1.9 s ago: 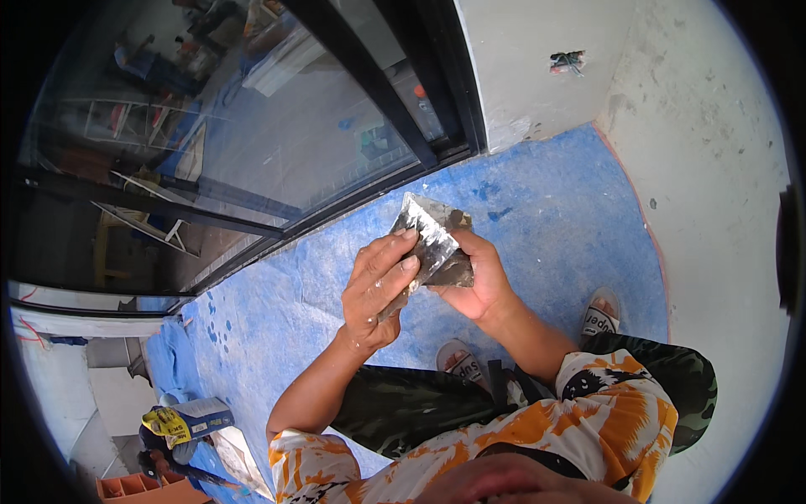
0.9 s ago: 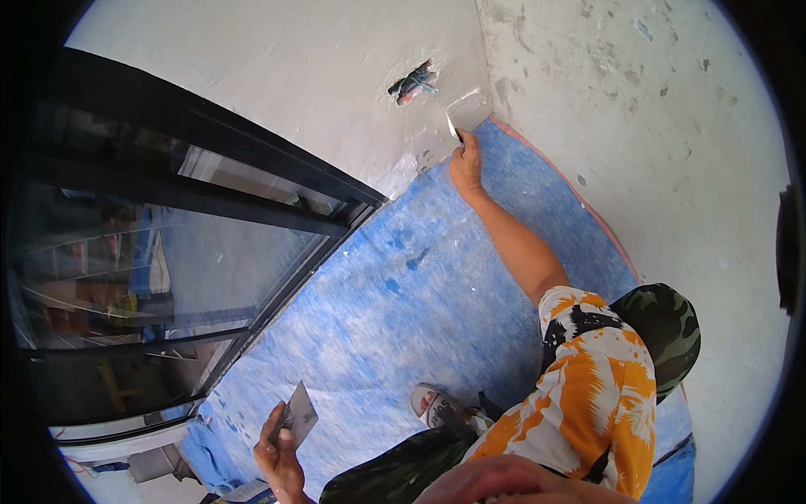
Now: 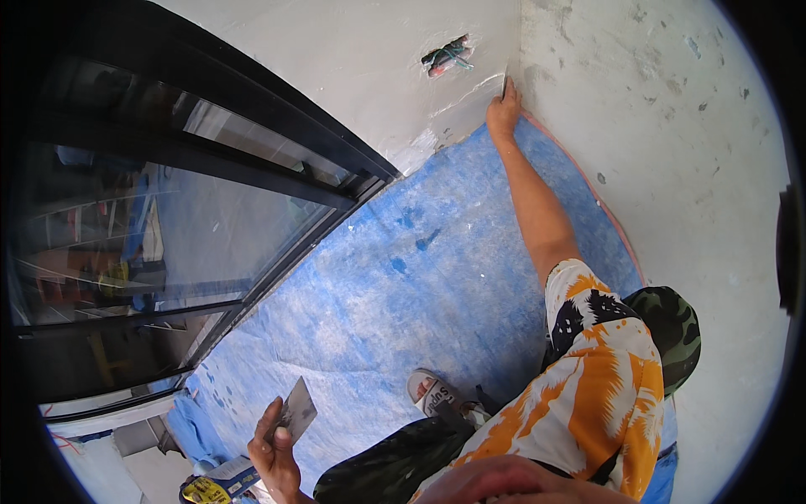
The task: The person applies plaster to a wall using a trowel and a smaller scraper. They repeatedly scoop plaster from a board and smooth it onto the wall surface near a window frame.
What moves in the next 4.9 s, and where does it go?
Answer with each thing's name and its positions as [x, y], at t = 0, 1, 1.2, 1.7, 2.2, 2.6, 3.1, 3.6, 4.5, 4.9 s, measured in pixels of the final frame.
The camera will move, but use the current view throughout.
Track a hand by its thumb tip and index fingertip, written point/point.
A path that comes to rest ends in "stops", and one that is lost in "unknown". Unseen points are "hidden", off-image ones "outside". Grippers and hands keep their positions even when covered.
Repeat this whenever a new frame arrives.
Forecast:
wide steel plastering blade: [296, 409] [441, 225] [447, 225] [450, 227] [429, 212] [408, 210] [344, 258] [376, 232] [332, 397] [331, 397]
smaller steel scraper: [505, 83] [519, 146] [528, 151] [519, 132] [533, 141] [502, 132] [376, 230] [462, 177] [505, 56] [501, 41]
left hand: [282, 425]/[274, 402] [439, 198]/[432, 187] [446, 193]/[432, 183] [453, 192]/[438, 187] [407, 184]/[422, 192] [375, 200]/[396, 193] [313, 247]/[327, 230] [371, 262]/[374, 240] [323, 408]/[321, 390] [320, 409]/[318, 390]
right hand: [498, 99]/[509, 80] [523, 158]/[517, 143] [534, 162]/[529, 145] [529, 147]/[518, 125] [540, 147]/[535, 132] [513, 141]/[507, 122] [404, 231]/[369, 230] [476, 171]/[457, 163] [514, 66]/[518, 50] [503, 59]/[511, 38]

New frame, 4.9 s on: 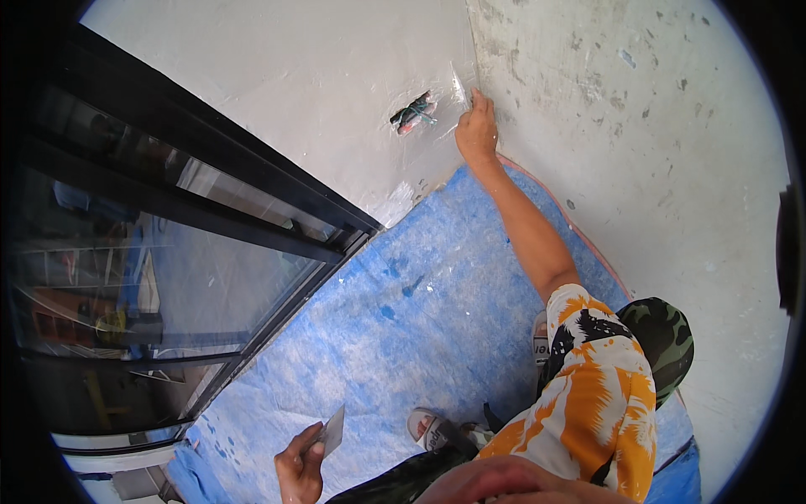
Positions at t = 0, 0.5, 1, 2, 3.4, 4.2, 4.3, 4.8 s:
wide steel plastering blade: [330, 432] [331, 438] [332, 440] [332, 441] [320, 445] [269, 438] [283, 435] [301, 437]
smaller steel scraper: [462, 91] [480, 77] [465, 81] [439, 94] [347, 133] [485, 86] [484, 74] [414, 56]
left hand: [320, 443]/[318, 427] [321, 447]/[318, 431] [321, 450]/[319, 435] [321, 451]/[319, 434] [304, 450]/[299, 434] [264, 430]/[255, 406] [279, 431]/[263, 407] [276, 427]/[282, 408]
right hand: [466, 107]/[472, 86] [477, 103]/[481, 84] [469, 105]/[471, 88] [447, 115]/[448, 91] [363, 165]/[362, 125] [483, 98]/[487, 82] [483, 90]/[490, 73] [415, 91]/[425, 55]

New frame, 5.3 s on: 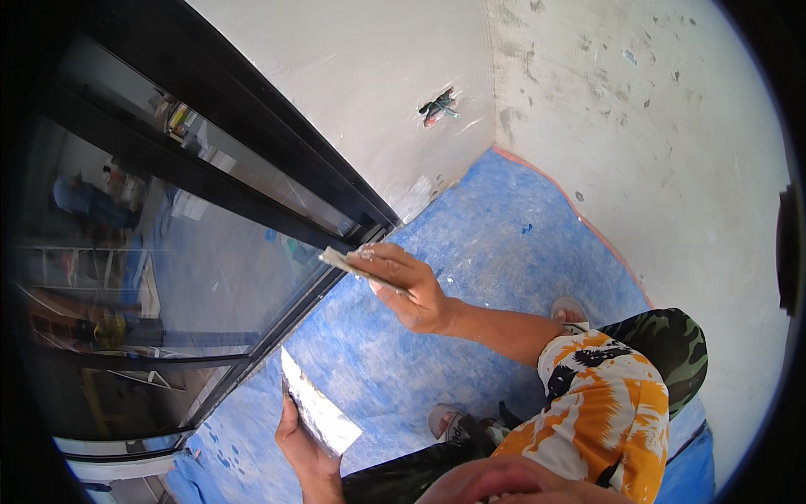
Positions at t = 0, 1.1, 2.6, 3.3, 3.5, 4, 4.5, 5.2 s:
wide steel plastering blade: [316, 409] [306, 408] [298, 421] [301, 432] [299, 431] [296, 424] [307, 405] [345, 294]
smaller steel scraper: [360, 271] [394, 142] [481, 105] [457, 123] [498, 105] [493, 131] [434, 177] [410, 298]
left hand: [286, 396]/[301, 376] [265, 403]/[273, 378] [265, 443]/[260, 414] [270, 448]/[268, 420] [266, 449]/[263, 419] [259, 445]/[258, 413] [268, 413]/[281, 387] [308, 286]/[312, 275]
right hand: [370, 293]/[349, 261] [411, 160]/[408, 125] [481, 122]/[486, 102] [466, 129]/[463, 108] [492, 123]/[496, 103] [487, 150]/[490, 130] [442, 188]/[439, 166] [434, 301]/[399, 308]

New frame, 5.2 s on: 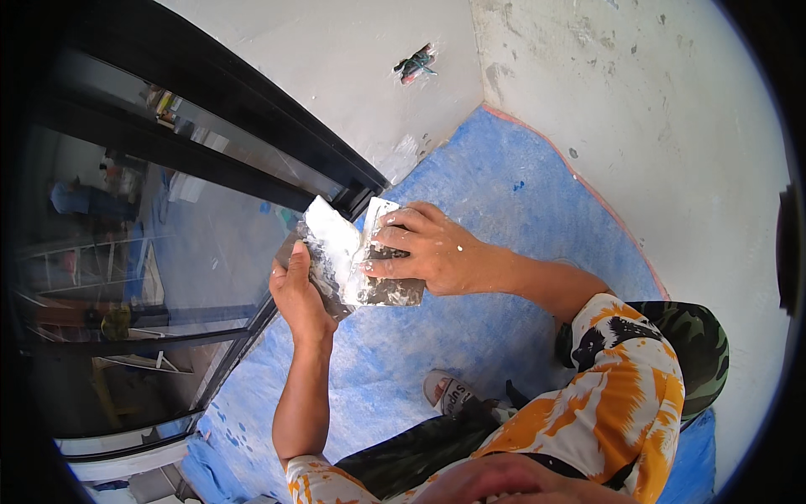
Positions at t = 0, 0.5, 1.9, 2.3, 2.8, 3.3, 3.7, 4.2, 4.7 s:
wide steel plastering blade: [325, 255] [287, 393] [289, 396] [290, 402] [282, 408] [279, 400] [304, 342] [274, 357] [284, 355]
smaller steel scraper: [388, 255] [482, 78] [414, 140] [452, 76] [450, 125] [400, 156] [332, 322] [483, 57] [469, 84]
left hand: [287, 249]/[292, 238] [245, 389]/[251, 369] [254, 392]/[262, 376] [253, 399]/[262, 384] [247, 403]/[255, 387] [248, 399]/[256, 378] [277, 333]/[291, 325] [244, 354]/[254, 333] [250, 350]/[260, 330]
right hand: [415, 258]/[376, 265] [483, 90]/[487, 75] [428, 145]/[421, 119] [451, 100]/[454, 71] [448, 141]/[450, 119] [410, 165]/[405, 139] [358, 324]/[317, 328] [480, 72]/[488, 52] [466, 102]/[467, 73]

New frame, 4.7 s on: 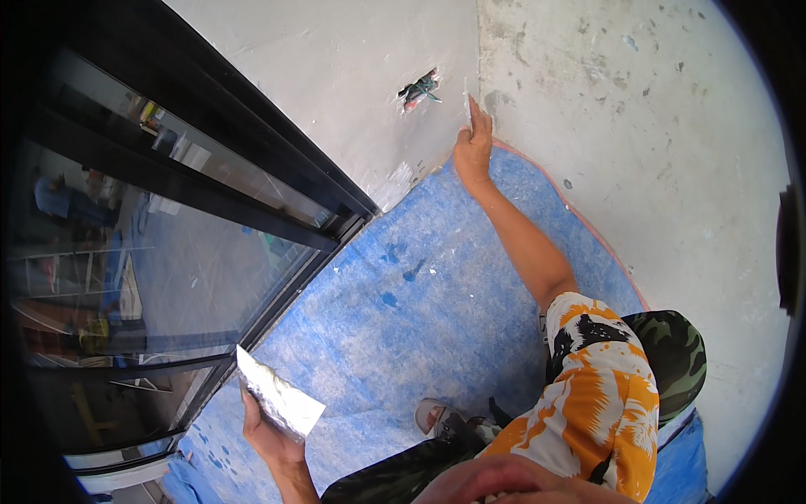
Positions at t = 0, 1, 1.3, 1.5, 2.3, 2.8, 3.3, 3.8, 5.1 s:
wide steel plastering blade: [278, 396] [273, 427] [272, 430] [271, 432] [262, 430] [264, 434] [279, 366] [338, 371] [373, 438]
smaller steel scraper: [470, 111] [484, 111] [416, 156] [469, 129] [481, 124] [372, 207] [371, 293] [431, 230] [425, 157]
left hand: [243, 391]/[251, 369] [241, 425]/[248, 404] [241, 430]/[249, 409] [240, 431]/[247, 411] [233, 430]/[242, 409] [238, 433]/[246, 413] [242, 383]/[252, 353] [341, 399]/[335, 375] [371, 460]/[366, 434]
right hand: [465, 130]/[468, 100] [476, 125]/[484, 110] [426, 163]/[425, 139] [460, 144]/[465, 123] [471, 138]/[479, 127] [383, 218]/[380, 193] [368, 318]/[352, 306] [450, 233]/[423, 226] [420, 175]/[427, 156]

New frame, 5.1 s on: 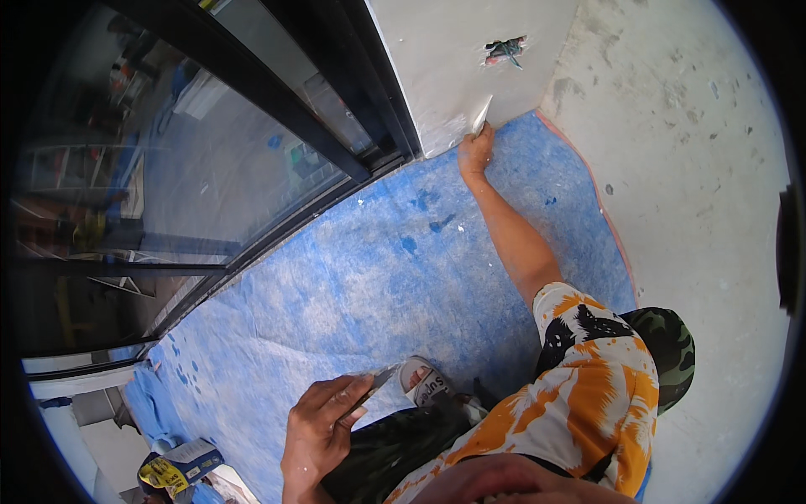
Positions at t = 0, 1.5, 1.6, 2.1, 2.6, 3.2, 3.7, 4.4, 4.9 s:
wide steel plastering blade: [374, 384] [351, 403] [358, 401] [358, 392] [355, 382] [354, 376] [347, 374] [339, 377] [283, 315]
smaller steel scraper: [481, 117] [473, 133] [464, 122] [395, 148] [425, 134] [411, 112] [441, 148] [406, 146] [335, 250]
left hand: [365, 408]/[369, 378] [349, 423]/[347, 397] [352, 423]/[349, 396] [350, 417]/[346, 390] [348, 404]/[347, 379] [347, 398]/[345, 374] [343, 397]/[341, 372] [336, 402]/[331, 372] [251, 311]/[273, 295]
right hand: [472, 133]/[483, 117] [450, 149]/[460, 138] [445, 147]/[457, 133] [402, 160]/[424, 142] [399, 145]/[426, 127] [404, 143]/[420, 122] [418, 153]/[437, 138] [391, 159]/[415, 138] [351, 268]/[326, 241]

